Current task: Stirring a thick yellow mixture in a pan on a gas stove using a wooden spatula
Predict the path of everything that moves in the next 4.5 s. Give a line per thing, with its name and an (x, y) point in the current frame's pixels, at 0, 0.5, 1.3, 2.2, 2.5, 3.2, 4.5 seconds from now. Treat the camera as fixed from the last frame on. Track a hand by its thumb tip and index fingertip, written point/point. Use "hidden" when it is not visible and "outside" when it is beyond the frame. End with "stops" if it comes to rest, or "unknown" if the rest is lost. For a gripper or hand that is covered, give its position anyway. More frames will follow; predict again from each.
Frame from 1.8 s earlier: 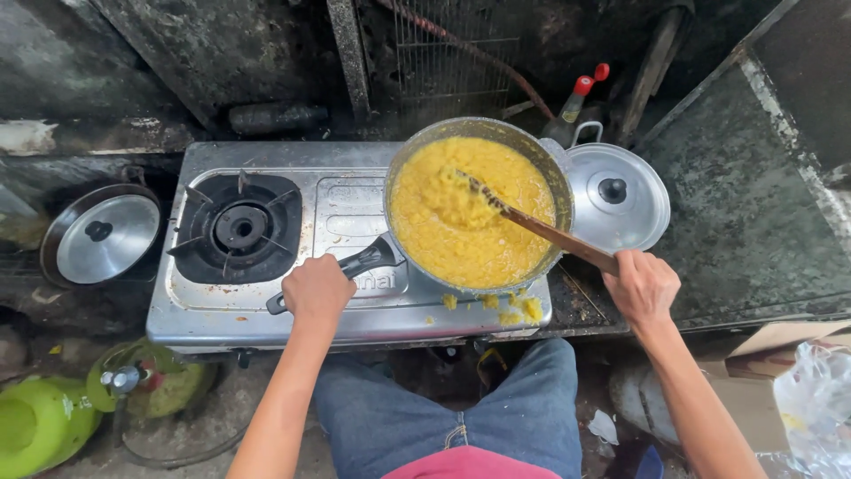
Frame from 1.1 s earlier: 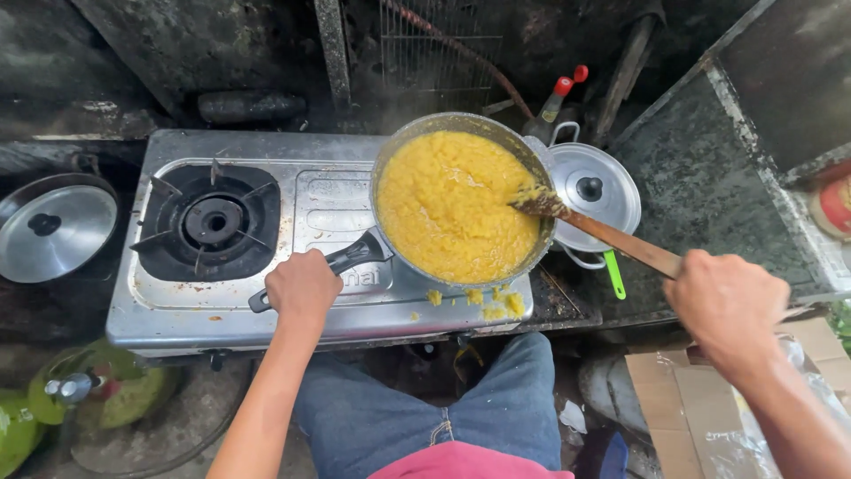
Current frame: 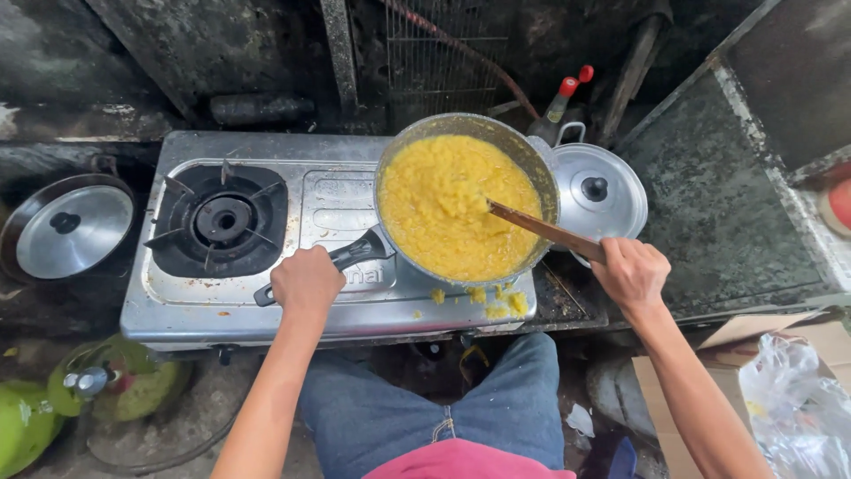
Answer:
wooden spatula: (539, 228) (576, 225) (527, 217) (573, 211) (521, 216) (607, 208) (541, 219)
right hand: (595, 250)/(607, 250) (664, 263)/(680, 277) (583, 229)/(600, 233) (662, 231)/(667, 245) (573, 245)/(591, 241) (725, 208)/(738, 237) (592, 277)/(619, 298)

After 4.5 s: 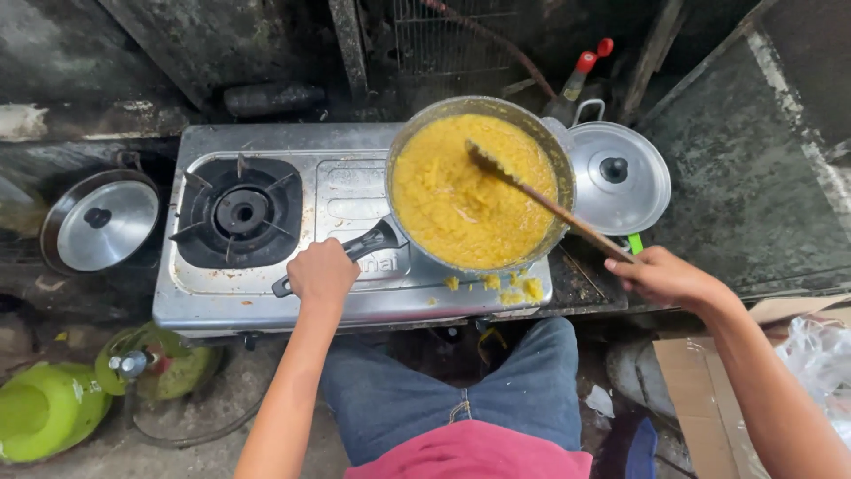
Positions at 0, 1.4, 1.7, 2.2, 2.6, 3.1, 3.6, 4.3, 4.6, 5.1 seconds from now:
wooden spatula: (552, 206) (531, 245) (523, 252) (514, 235) (556, 241) (616, 239) (539, 209) (598, 231) (592, 216) (538, 191)
right hand: (605, 264)/(633, 286) (550, 279)/(573, 282) (549, 292)/(562, 306) (564, 282)/(554, 314) (613, 303)/(584, 334) (663, 287)/(715, 306) (570, 243)/(585, 224) (663, 290)/(694, 244) (641, 252)/(672, 250) (591, 218)/(609, 214)

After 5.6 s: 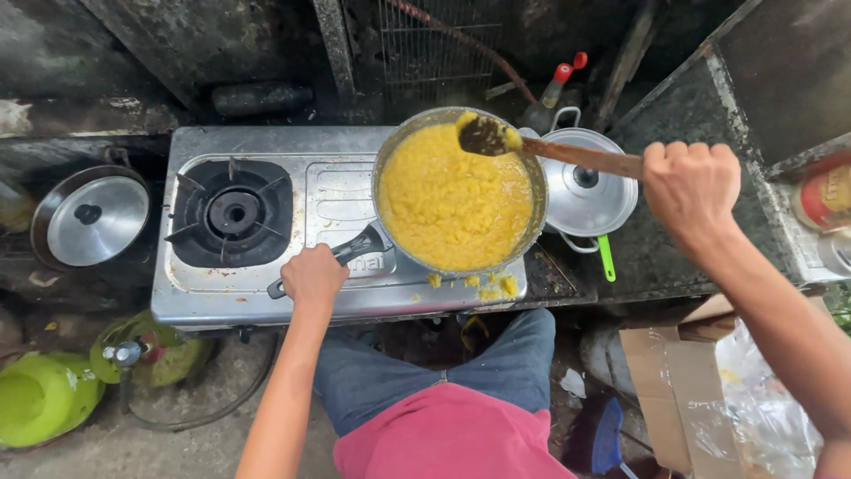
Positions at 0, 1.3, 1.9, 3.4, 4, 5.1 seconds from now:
wooden spatula: (561, 152) (517, 242) (514, 221) (507, 255) (512, 244) (517, 227)
right hand: (670, 165)/(665, 173) (553, 269)/(562, 270) (562, 262)/(586, 276) (555, 283)/(560, 288) (551, 292)/(554, 318) (546, 263)/(561, 239)

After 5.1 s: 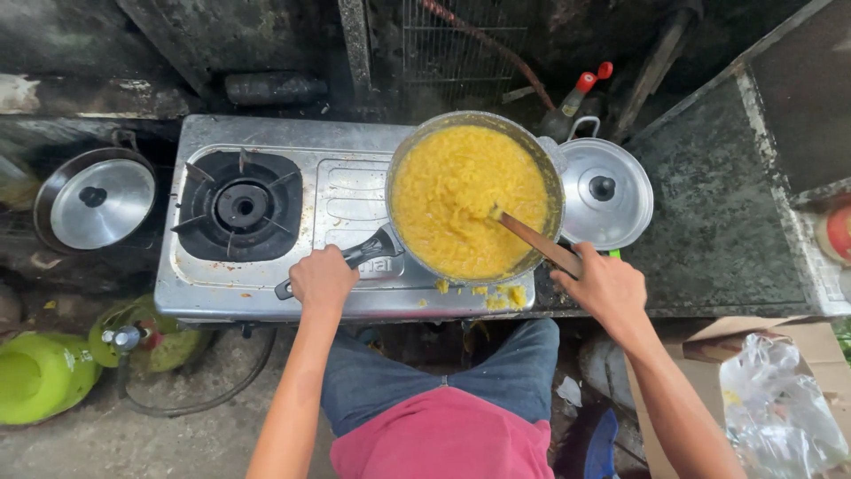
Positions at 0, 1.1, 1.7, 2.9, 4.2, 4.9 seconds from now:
wooden spatula: (532, 237) (525, 220) (565, 259) (572, 256) (513, 225) (531, 253)
right hand: (560, 275)/(576, 251) (564, 252)/(575, 253) (633, 309)/(636, 293) (642, 308)/(643, 287) (559, 258)/(560, 257) (581, 287)/(581, 290)

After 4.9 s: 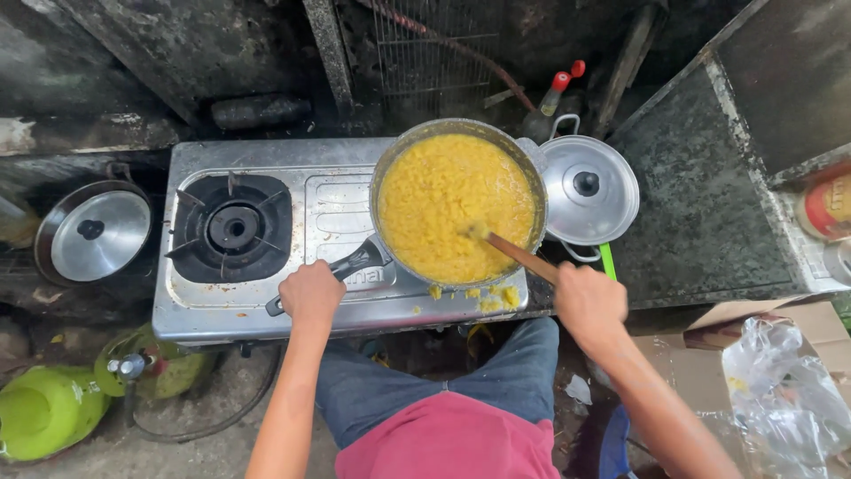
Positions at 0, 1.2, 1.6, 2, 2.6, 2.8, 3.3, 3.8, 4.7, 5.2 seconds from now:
wooden spatula: (519, 254) (500, 239) (518, 271) (516, 253) (509, 243) (537, 277) (517, 252) (485, 227) (514, 282) (485, 243)
right hand: (570, 285)/(571, 287) (524, 283)/(536, 251) (538, 314)/(553, 289) (539, 294)/(552, 254) (523, 278)/(539, 250) (568, 326)/(582, 291) (543, 291)/(557, 252) (492, 257)/(514, 229) (540, 327)/(557, 297) (496, 282)/(510, 252)

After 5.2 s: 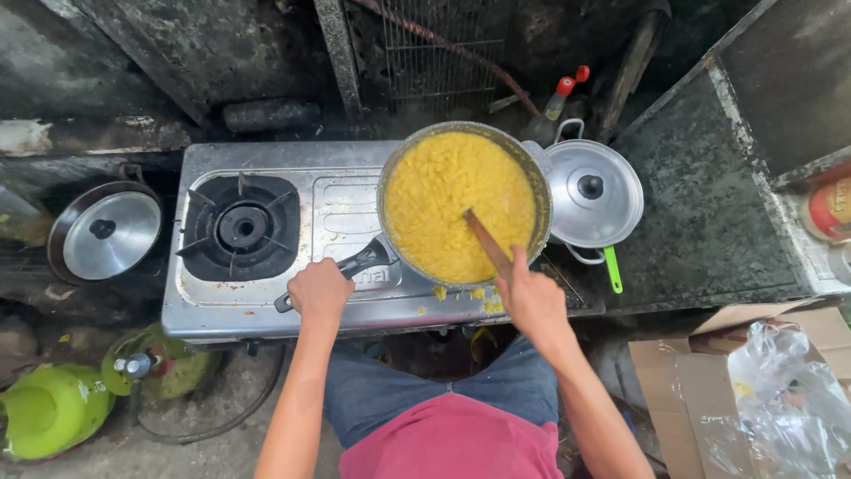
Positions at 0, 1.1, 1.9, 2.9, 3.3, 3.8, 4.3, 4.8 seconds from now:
wooden spatula: (488, 243) (542, 267) (528, 214) (526, 228) (559, 232) (518, 243) (511, 224) (601, 210)
right hand: (499, 282)/(512, 252) (589, 313)/(588, 268) (584, 232)/(572, 202) (586, 243)/(596, 248) (640, 218)/(664, 247) (565, 258)/(584, 255) (574, 259)/(591, 275) (694, 219)/(714, 249)

